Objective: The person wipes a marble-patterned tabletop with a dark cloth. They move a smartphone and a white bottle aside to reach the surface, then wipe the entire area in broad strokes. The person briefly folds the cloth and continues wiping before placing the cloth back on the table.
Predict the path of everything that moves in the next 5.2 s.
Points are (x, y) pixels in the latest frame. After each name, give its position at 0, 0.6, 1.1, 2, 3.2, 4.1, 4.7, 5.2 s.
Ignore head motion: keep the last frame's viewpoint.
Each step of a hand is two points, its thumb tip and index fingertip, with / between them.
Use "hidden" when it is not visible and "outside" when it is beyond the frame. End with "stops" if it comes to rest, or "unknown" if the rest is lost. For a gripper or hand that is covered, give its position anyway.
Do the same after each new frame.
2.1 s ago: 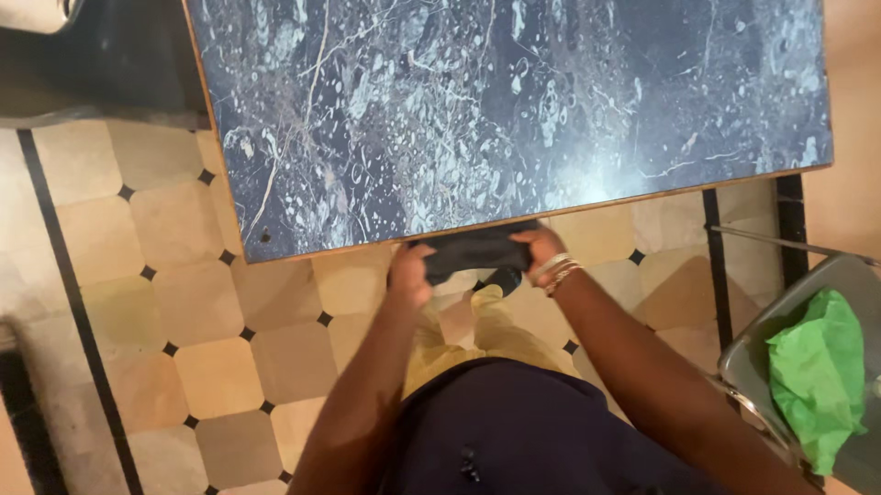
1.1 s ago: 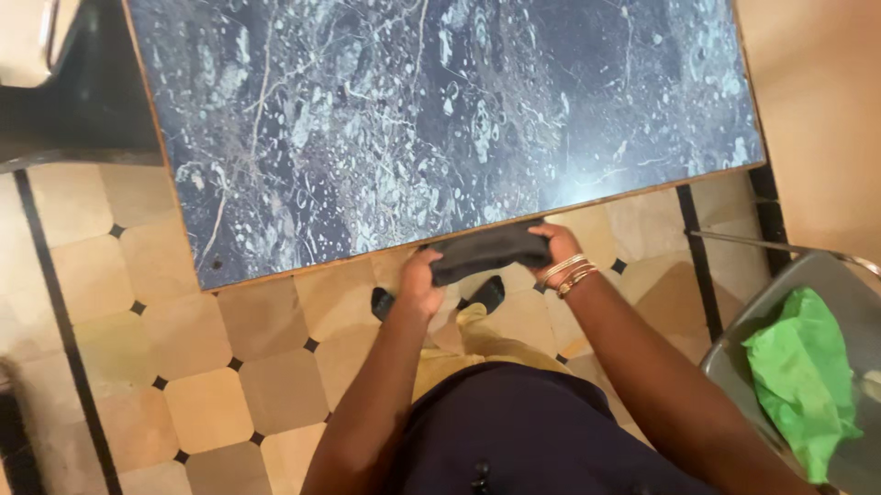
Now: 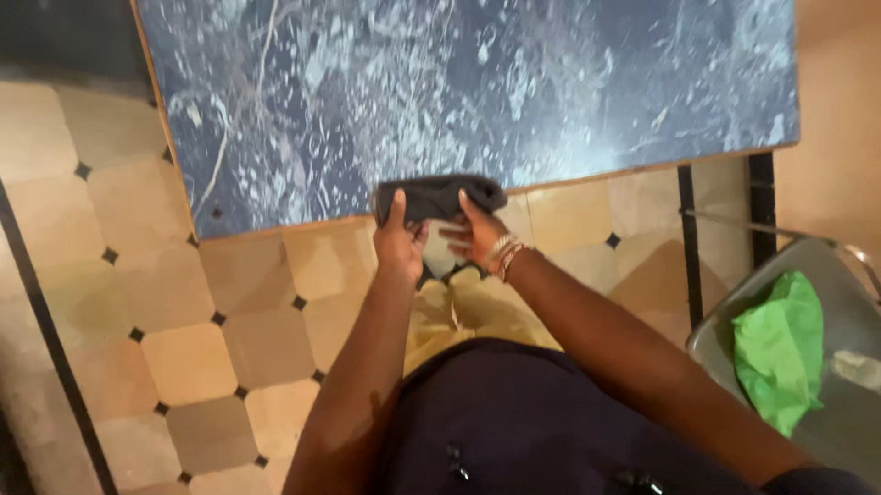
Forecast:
dark cloth: (438, 197) (443, 201) (571, 171) (632, 169) (435, 212) (619, 193) (662, 190) (622, 221)
left hand: (400, 194)/(404, 199) (402, 199)/(407, 199) (535, 174)/(532, 174) (597, 167)/(587, 173) (388, 211)/(398, 210) (578, 192)/(582, 190) (623, 187)/(613, 191) (586, 216)/(571, 223)
right hand: (464, 189)/(453, 208) (469, 195)/(462, 202) (604, 169)/(590, 175) (666, 158)/(655, 170) (481, 194)/(475, 210) (672, 174)/(657, 187) (722, 172)/(702, 190) (673, 201)/(666, 213)

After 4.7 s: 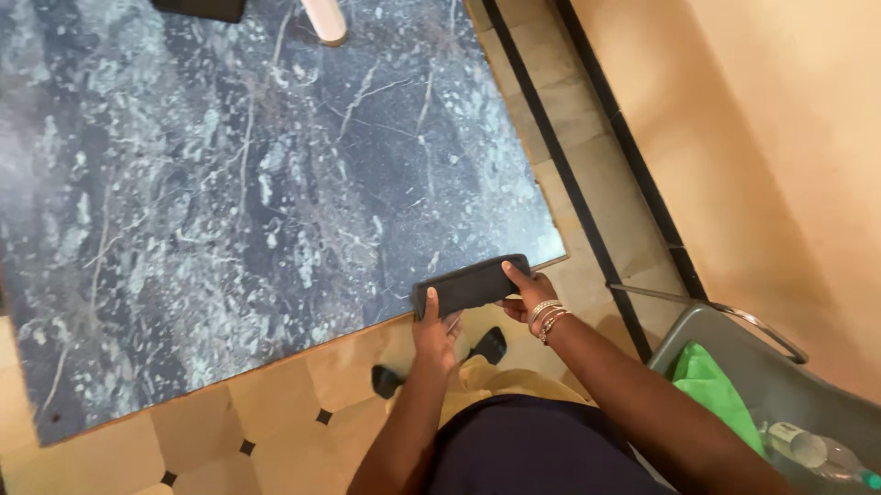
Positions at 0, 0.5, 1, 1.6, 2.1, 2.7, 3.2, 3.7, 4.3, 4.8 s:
dark cloth: (471, 286) (439, 321) (468, 272) (457, 258) (462, 264) (501, 262) (513, 256) (530, 224) (531, 208) (558, 235)
left hand: (430, 293)/(441, 292) (402, 325)/(407, 329) (416, 273)/(414, 289) (424, 266)/(410, 259) (355, 290)/(361, 310) (330, 294)/(337, 269) (334, 299)/(342, 290) (316, 303)/(309, 285) (359, 301)/(365, 294) (404, 270)/(369, 232)
right hand: (506, 264)/(510, 277) (466, 299)/(474, 307) (524, 240)/(545, 264) (503, 254)/(511, 250) (487, 253)/(499, 229) (471, 282)/(490, 237) (482, 276)/(500, 229) (537, 261)/(504, 223) (505, 190)/(552, 163) (527, 244)/(547, 201)

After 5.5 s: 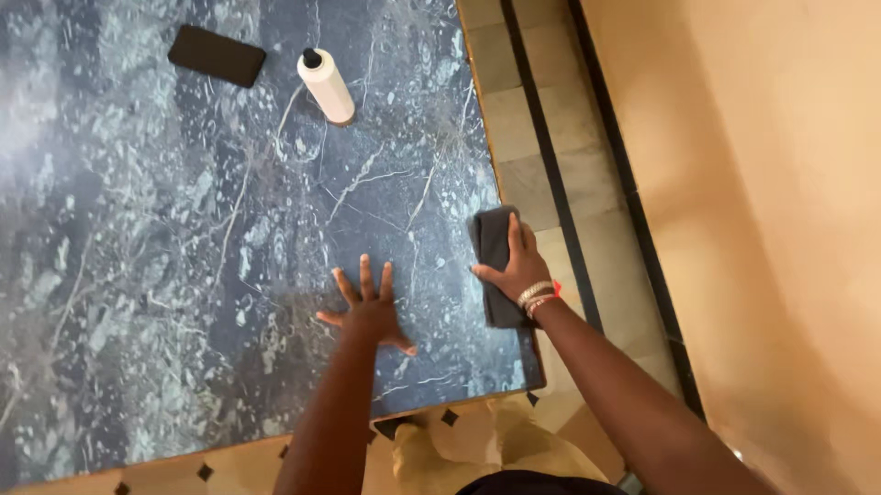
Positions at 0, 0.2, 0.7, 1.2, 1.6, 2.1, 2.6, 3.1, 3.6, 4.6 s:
dark cloth: (502, 265) (507, 249) (519, 264) (528, 355) (527, 355) (523, 328) (513, 256) (506, 219) (510, 192) (505, 215)
left hand: (416, 352)/(388, 262) (417, 355)/(394, 264) (421, 351)/(399, 261) (417, 346)/(394, 256) (419, 339)/(397, 257) (418, 339)/(394, 258) (424, 340)/(398, 259) (423, 347)/(396, 265) (437, 312)/(396, 242) (507, 239)/(515, 238)
right hand: (478, 270)/(520, 212) (481, 254)/(521, 199) (495, 267)/(536, 212) (502, 352)/(542, 301) (513, 351)/(530, 314) (508, 320)/(526, 280) (498, 250)/(514, 210) (488, 215)/(504, 173) (493, 188)/(522, 141) (491, 200)/(491, 197)

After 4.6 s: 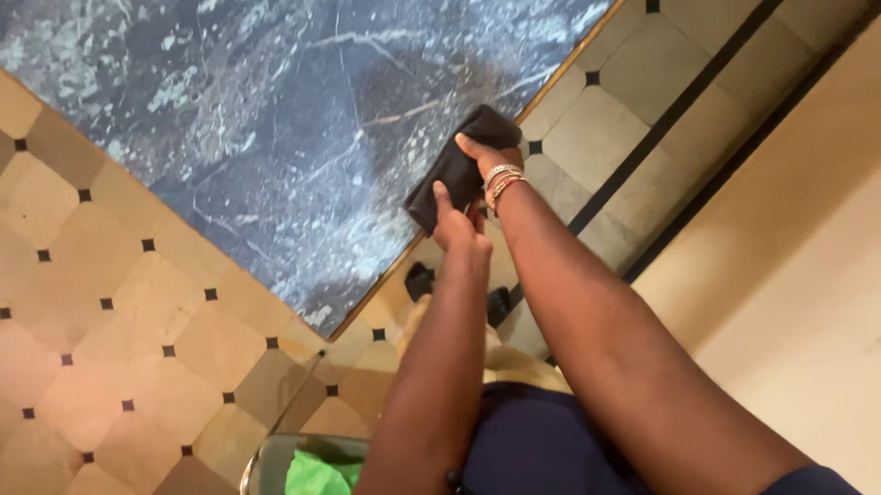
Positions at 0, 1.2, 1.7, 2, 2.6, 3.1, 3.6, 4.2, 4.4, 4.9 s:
dark cloth: (461, 168) (528, 38) outside outside outside outside outside outside outside outside
left hand: (435, 186)/(450, 194) (506, 34)/(515, 51) outside outside outside outside outside outside outside outside
right hand: (458, 140)/(474, 142) outside/(547, 25) outside outside outside outside outside outside outside outside

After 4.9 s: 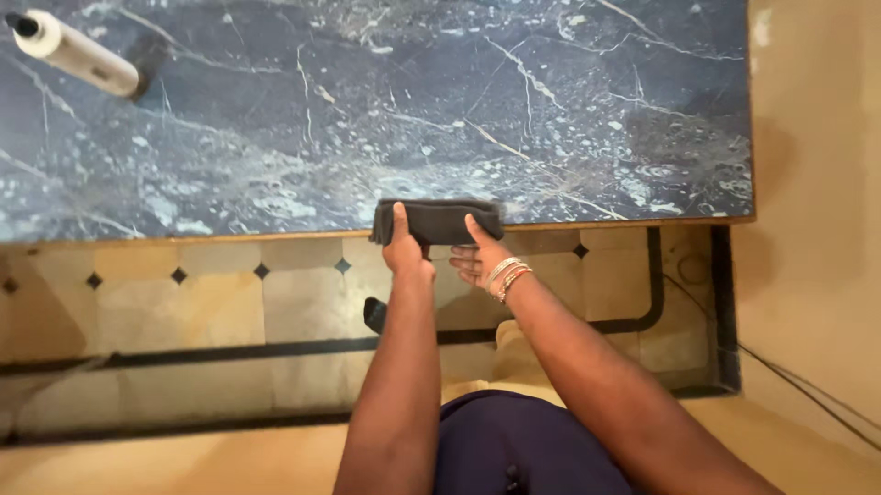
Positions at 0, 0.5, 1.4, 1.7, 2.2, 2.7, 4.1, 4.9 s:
dark cloth: (438, 221) (348, 201) (165, 217) (106, 196) (29, 153) (24, 153) (285, 184) (325, 156)
left hand: (397, 208)/(403, 212) (301, 183)/(311, 184) (93, 208)/(117, 207) (25, 190)/(61, 193) outside outside (213, 153)/(221, 175) (286, 176)/(284, 182)
right hand: (470, 218)/(459, 239) (380, 194)/(381, 224) (194, 208)/(223, 244) (134, 193)/(166, 234) (59, 151)/(112, 196) (65, 147)/(101, 192) (332, 144)/(364, 156) (294, 193)/(316, 147)

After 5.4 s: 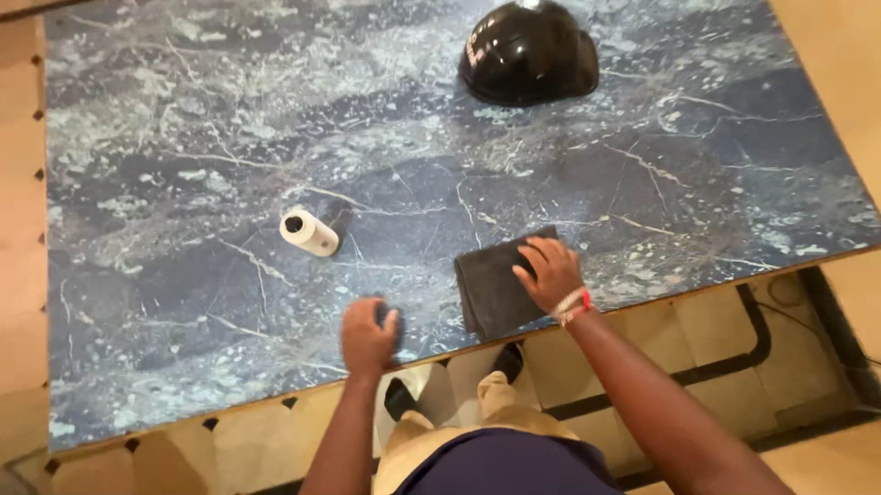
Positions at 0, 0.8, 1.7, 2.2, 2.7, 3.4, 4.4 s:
dark cloth: (511, 285) (567, 277) (530, 249) (486, 259) (472, 257) (494, 271) (486, 270)
white bottle with black cap: (310, 232) (310, 232) (310, 232) (310, 232) (310, 232) (342, 221) (337, 249)
left hand: (396, 316)/(381, 306) (398, 317)/(346, 293) (349, 291)/(313, 266) (352, 289)/(318, 265) (346, 287)/(312, 265) (376, 230)/(345, 193) (361, 232)/(370, 214)
right hand: (511, 278)/(519, 253) (533, 262)/(561, 222) (488, 248)/(519, 219) (451, 267)/(463, 228) (438, 255)/(468, 212) (461, 287)/(472, 243) (456, 284)/(464, 243)

